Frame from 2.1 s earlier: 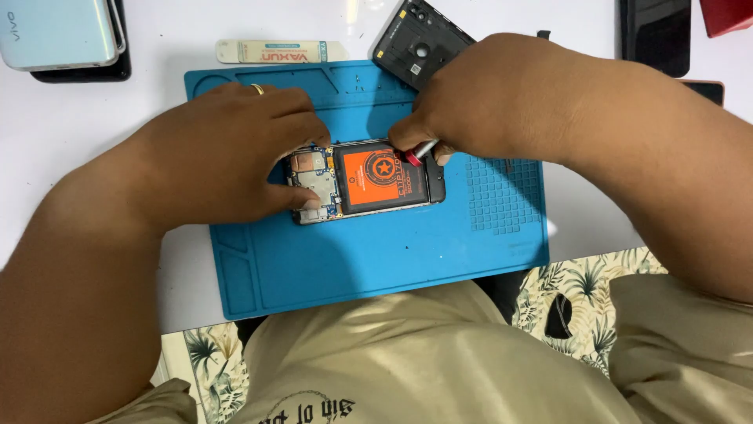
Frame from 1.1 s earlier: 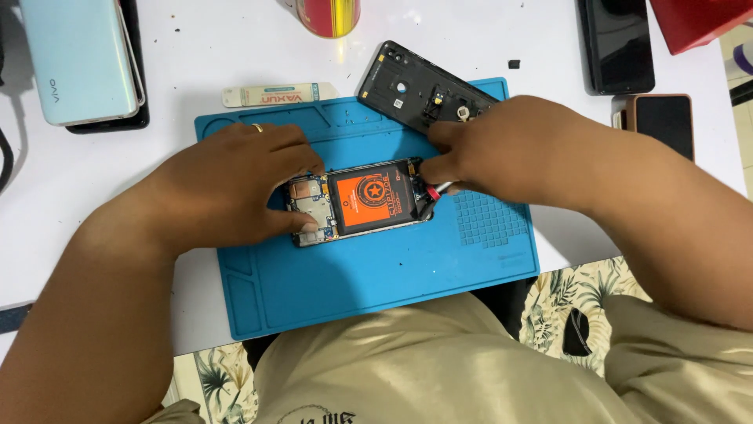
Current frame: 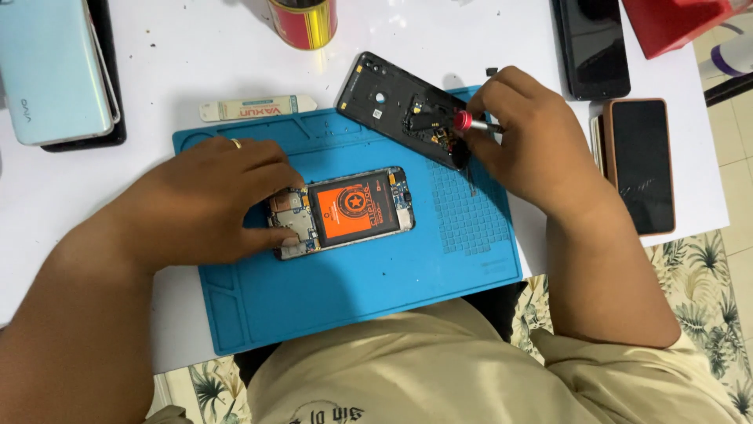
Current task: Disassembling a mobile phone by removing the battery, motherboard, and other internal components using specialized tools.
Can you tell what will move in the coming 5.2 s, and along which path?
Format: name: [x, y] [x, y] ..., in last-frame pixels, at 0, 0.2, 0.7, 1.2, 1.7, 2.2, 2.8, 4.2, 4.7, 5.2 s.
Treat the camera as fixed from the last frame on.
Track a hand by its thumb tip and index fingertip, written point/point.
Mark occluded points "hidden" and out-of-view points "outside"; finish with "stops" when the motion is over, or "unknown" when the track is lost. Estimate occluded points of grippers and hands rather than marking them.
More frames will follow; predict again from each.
red-capped screwdriver: [485, 126] [490, 119] [477, 116] [462, 125] [510, 119] [498, 136] [495, 148] [421, 181] [410, 193] [409, 189]
black plastic speaker cover: [428, 119] [427, 108] [426, 95] stops
left hand: [288, 244]/[299, 187] [287, 240]/[296, 190] [287, 241]/[301, 188] [289, 245]/[299, 195] [289, 245]/[296, 197] [289, 244]/[297, 196] [275, 242]/[265, 222] [265, 260]/[263, 203] stops
right hand: [473, 133]/[477, 120] [465, 124]/[478, 115] [461, 117]/[467, 106] [449, 122]/[452, 111] [476, 94]/[495, 114] [468, 115]/[474, 127] [459, 137]/[458, 132] [410, 187]/[397, 177] [429, 197]/[402, 181] [426, 196]/[405, 175]

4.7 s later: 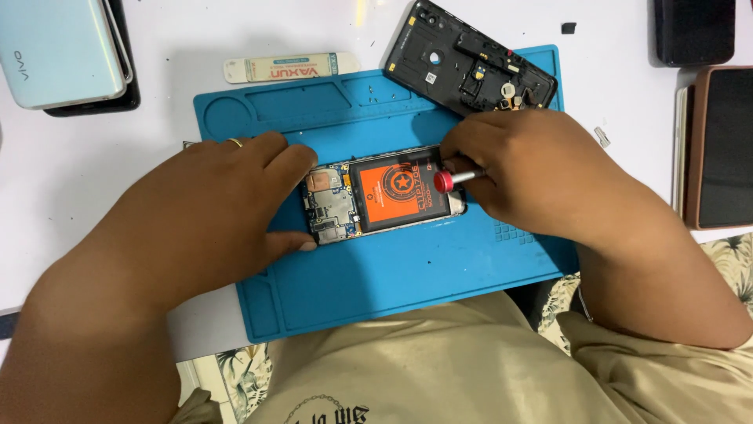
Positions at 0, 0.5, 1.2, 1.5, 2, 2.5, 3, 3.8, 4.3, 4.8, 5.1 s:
red-capped screwdriver: [466, 177] [466, 171] [510, 150] [438, 186] [439, 165] [579, 104] [576, 107] [575, 137] stops
flat metal pry tool: [289, 67] [289, 67] [289, 67] [289, 67] [289, 67] [289, 67] [292, 67] [412, 211] [475, 217] [478, 218] [457, 254]
left hand: [299, 246]/[296, 179] [300, 247]/[299, 178] [300, 246]/[296, 183] [318, 257]/[312, 182] [318, 253]/[310, 183] [316, 257]/[318, 176] [261, 74]/[255, 57] [387, 204]/[386, 220] [360, 252]/[375, 170] [362, 252]/[382, 166] [363, 249]/[384, 165]
right hand: [486, 180]/[455, 161] [482, 179]/[458, 154] [490, 150]/[480, 154] [417, 241]/[409, 144] [422, 240]/[417, 147] [576, 121]/[588, 108] [565, 119]/[586, 96] [434, 206]/[415, 195] [437, 232]/[448, 226] [438, 233]/[448, 227] [460, 281]/[436, 264]

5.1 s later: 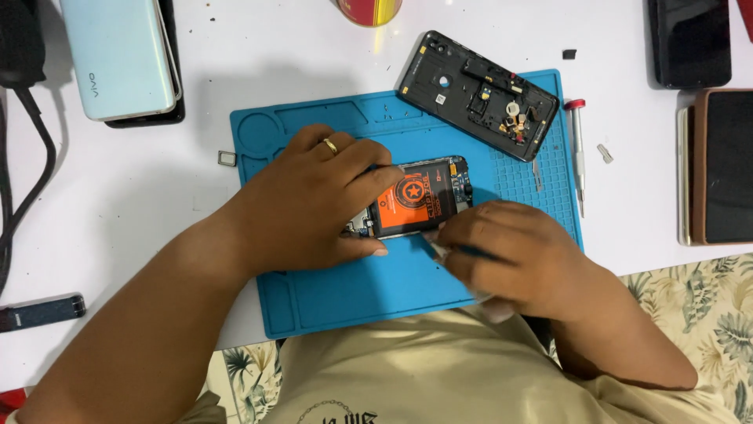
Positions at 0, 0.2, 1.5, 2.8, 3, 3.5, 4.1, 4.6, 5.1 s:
opened phone chassis: [402, 199] [403, 198] [406, 213] [409, 201] [412, 202] [410, 204] [386, 226] stops
orange and black battery: [415, 197] [415, 197] [423, 191] [591, 103] [633, 47] [632, 50] [369, 143] [307, 113] [331, 115]
flat metal pry tool: [465, 253] [458, 285] [494, 275] [593, 209] [619, 122] [614, 105] [402, 259] [455, 161] [492, 92]
left hand: [378, 251]/[399, 173] [377, 252]/[401, 172] [389, 190]/[418, 181] [367, 251]/[381, 169] [368, 254]/[381, 170] [368, 255]/[381, 168] [325, 112]/[322, 86] [273, 59]/[306, 59] [341, 110]/[325, 49]
right hand: [466, 275]/[445, 261] [437, 266]/[450, 277] [465, 215]/[465, 202] [599, 133]/[616, 157] [658, 70]/[648, 87] [646, 87]/[637, 73] [394, 175]/[416, 199] [457, 111]/[493, 23] [454, 125]/[516, 82]

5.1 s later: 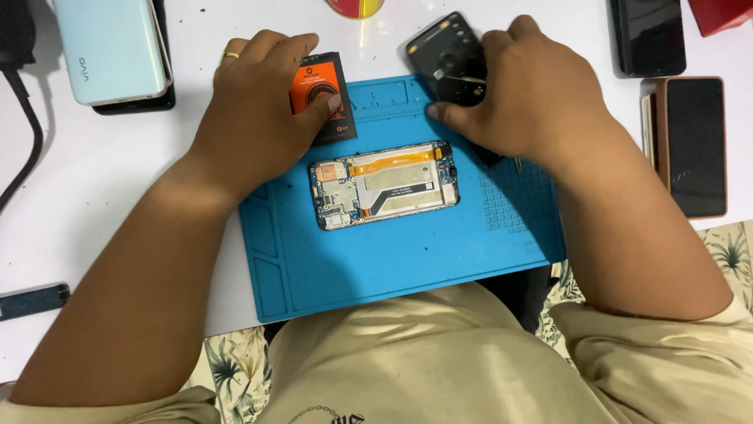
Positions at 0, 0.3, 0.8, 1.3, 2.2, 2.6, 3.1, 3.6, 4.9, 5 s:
opened phone chassis: [385, 185] [385, 185] [399, 169] [388, 187] [386, 191] [387, 192] [389, 198] stops
flat metal pry tool: [471, 81] [475, 86] [501, 154] [496, 205] [455, 222] [456, 216] [462, 213] [474, 215] [482, 220] [485, 217]
black phone back cover: [461, 80] [478, 94] stops
left hand: [329, 97]/[313, 39] [338, 106]/[324, 43] [372, 231]/[388, 140] [358, 250]/[380, 178] [353, 259]/[379, 181] [355, 257]/[376, 183] [355, 260]/[380, 173] [358, 238]/[382, 183] [354, 249]/[377, 184] [356, 252]/[379, 181]
right hand: [437, 112]/[492, 72] [439, 102]/[515, 64] [483, 163]/[465, 133] [466, 209]/[460, 178] [444, 214]/[447, 191] [445, 211]/[451, 198] [444, 209]/[453, 203] [441, 210]/[456, 209] [452, 202]/[461, 208] [455, 198]/[462, 205]

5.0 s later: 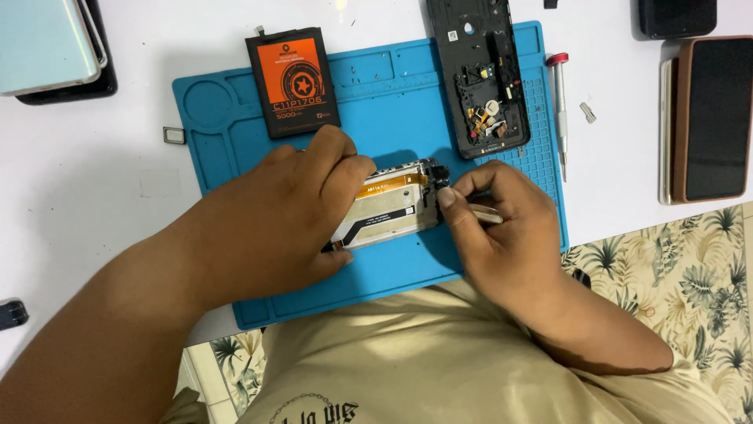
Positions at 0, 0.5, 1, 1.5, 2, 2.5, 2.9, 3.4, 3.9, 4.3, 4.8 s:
opened phone chassis: [373, 208] [371, 210] [352, 209] [343, 211] [351, 210] [356, 209] [357, 208] [352, 210] [360, 209] [366, 204] [372, 206]
flat metal pry tool: [485, 214] [500, 207] [509, 211] [511, 196] [488, 206] [485, 209] [480, 210] [492, 222] [656, 132] [579, 135] [460, 205]
small blue circuit board with wire: [439, 183] [445, 172] [439, 183] [443, 163] [428, 178] [427, 181] [424, 182] [428, 187] [582, 79] [521, 92] [502, 116]
left hand: [342, 254]/[365, 174] [341, 254]/[363, 180] [323, 270]/[333, 169] [290, 212]/[288, 196] [284, 184]/[286, 197] [300, 194]/[300, 210] [297, 196]/[299, 215] [284, 176]/[261, 194] [318, 265]/[302, 182] [316, 266]/[311, 182] [323, 265]/[324, 181]
right hand: [452, 192]/[459, 200] [456, 182]/[461, 196] [454, 193]/[459, 193] [454, 172]/[463, 177] [437, 186]/[449, 195] [434, 188]/[447, 193] [432, 188]/[444, 198] [437, 196]/[448, 196] [572, 100]/[614, 93] [513, 106]/[530, 96] [426, 186]/[431, 160]

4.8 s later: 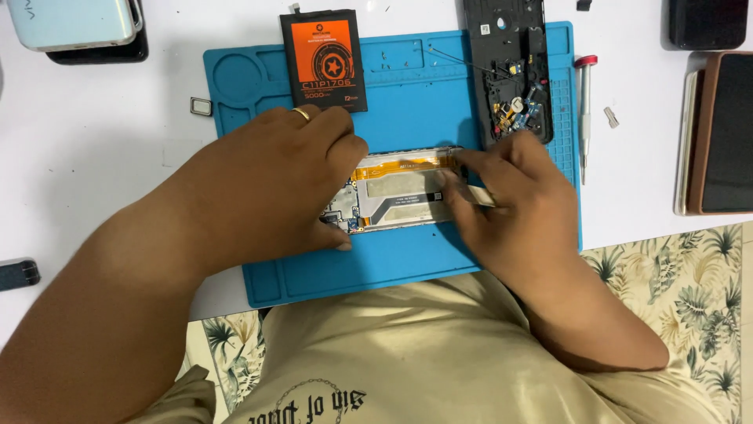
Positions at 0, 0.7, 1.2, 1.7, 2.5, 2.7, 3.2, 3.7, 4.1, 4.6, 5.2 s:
opened phone chassis: [392, 191] [394, 188] [400, 190] [404, 208] [422, 191] [426, 177] [419, 190] stops
flat metal pry tool: [480, 196] [612, 150] [625, 101] [612, 104] [464, 235] [456, 218] [465, 221] [528, 231] stops
orange flex cable: [404, 166] [512, 120] [536, 82] [510, 66] stops
left hand: [337, 248]/[345, 163] [334, 248]/[343, 170] [350, 233]/[384, 153] [344, 224]/[398, 152] [318, 190]/[341, 116] [308, 152]/[304, 135] [198, 117]/[246, 102] [252, 171]/[285, 150] [259, 164]/[253, 132] [268, 157]/[271, 169] [264, 200]/[290, 202]
right hand: [447, 174]/[454, 148] [552, 118]/[567, 132] [564, 81]/[567, 90] [578, 78]/[587, 76] [427, 250]/[470, 180] [422, 225]/[476, 184] [427, 212]/[469, 156] [488, 189]/[497, 172] stops

